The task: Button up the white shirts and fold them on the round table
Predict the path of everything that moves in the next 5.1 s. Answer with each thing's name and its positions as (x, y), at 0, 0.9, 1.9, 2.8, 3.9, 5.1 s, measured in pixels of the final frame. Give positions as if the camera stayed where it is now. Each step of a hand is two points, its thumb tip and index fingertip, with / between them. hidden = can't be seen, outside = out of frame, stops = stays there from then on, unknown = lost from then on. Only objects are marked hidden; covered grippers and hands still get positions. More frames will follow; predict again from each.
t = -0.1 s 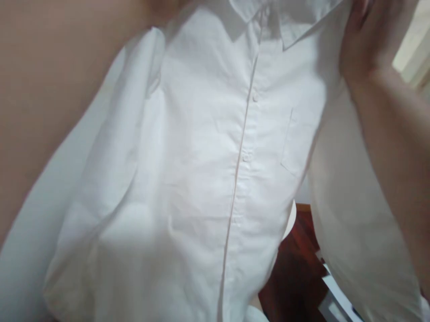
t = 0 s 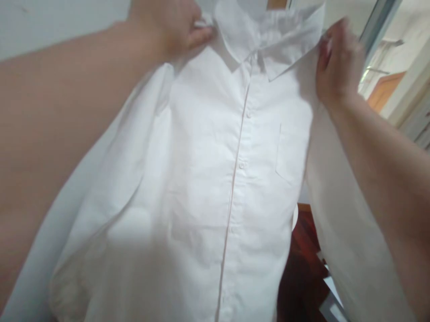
white button-up shirt: (218, 183) (225, 231) (226, 234) stops
left hand: (217, 54)/(190, 47) (223, 182)/(228, 178) (227, 181)/(230, 182) (230, 183)/(230, 183) (231, 184)/(232, 185) (228, 182)/(226, 183)
right hand: (326, 45)/(325, 38) (231, 180)/(228, 178) (232, 180)/(230, 181) stops

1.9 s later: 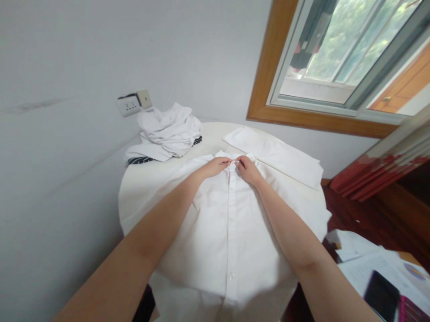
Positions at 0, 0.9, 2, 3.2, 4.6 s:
left hand: (231, 165)/(234, 165) (235, 169)/(234, 166) (236, 172)/(237, 170) (232, 166)/(229, 166) (234, 186)/(236, 186)
right hand: (237, 163)/(235, 163) (236, 164)/(236, 165) (237, 163)/(236, 162) (234, 161)/(233, 166) (246, 154)/(246, 162)

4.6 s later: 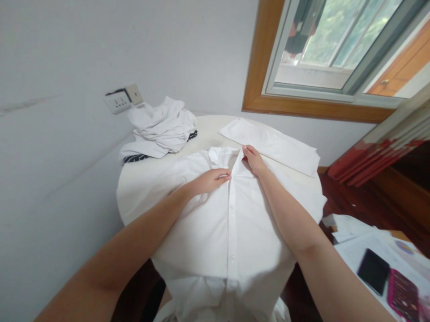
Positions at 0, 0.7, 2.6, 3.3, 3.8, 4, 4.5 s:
white button-up shirt: (228, 225) (230, 227) (233, 215) (233, 215) (232, 216) (231, 217) (234, 213)
left hand: (231, 178)/(233, 178) (230, 179)/(230, 183) (230, 175)/(228, 177) (230, 169)/(229, 171) (229, 170)/(227, 171) (230, 171)/(229, 170) (237, 177)/(232, 184)
right hand: (242, 146)/(242, 154) (244, 145)/(246, 152) (246, 122)/(245, 129) (235, 172)/(228, 161) (235, 169)/(235, 173) (235, 171)/(236, 175) (247, 156)/(250, 163)

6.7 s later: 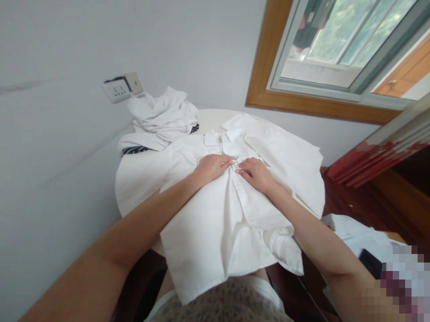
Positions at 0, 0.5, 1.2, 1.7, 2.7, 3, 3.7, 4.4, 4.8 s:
left hand: (233, 162)/(232, 164) (234, 162)/(232, 163) (240, 172)/(239, 174) (237, 163)/(240, 164) (235, 166)/(233, 164) (235, 168)/(235, 165) (233, 167)/(234, 163) (236, 171)/(236, 168) (237, 171)/(235, 169)
right hand: (238, 171)/(239, 170) (240, 167)/(242, 174) (256, 154)/(253, 159) (272, 146)/(273, 158) (262, 150)/(262, 160) (263, 150)/(262, 159) (263, 150)/(262, 159) (237, 171)/(236, 164) (236, 171)/(239, 174)

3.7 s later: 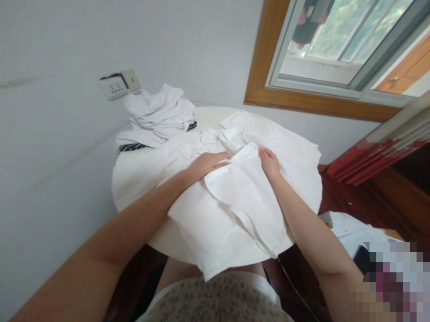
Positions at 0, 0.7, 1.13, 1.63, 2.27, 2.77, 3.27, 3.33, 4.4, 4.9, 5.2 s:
white button-up shirt: (223, 197) (224, 197) (223, 197) (222, 199) (221, 199) (220, 199) (212, 198) (212, 198) (215, 202) (201, 175) (117, 83)
left hand: (229, 164)/(231, 161) (232, 168)/(232, 165) (233, 168)/(232, 167) (234, 176)/(234, 175) (240, 164)/(240, 168) (235, 159)/(238, 164) unknown
right hand: (260, 147)/(259, 156) (233, 168)/(232, 161) (231, 168)/(236, 171) (233, 169)/(235, 176) (241, 162)/(242, 169) (237, 162)/(238, 164) (243, 156)/(243, 162) (248, 153)/(245, 162) (223, 133)/(223, 137) outside unknown

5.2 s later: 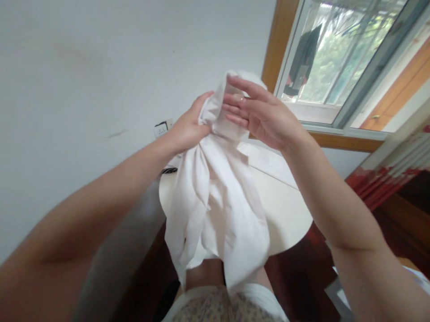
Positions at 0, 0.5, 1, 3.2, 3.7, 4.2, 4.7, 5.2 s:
white button-up shirt: (191, 138) (156, 104) (179, 144) (187, 141) stops
flat folded white shirt with pocket: (270, 164) (270, 164) (270, 164) (272, 163) (261, 178) (262, 186) (242, 214) (236, 220)
right hand: (241, 92)/(232, 86) (262, 155)/(258, 154) (257, 167)/(255, 168) (281, 157)/(281, 156) (261, 208)/(256, 207) unknown

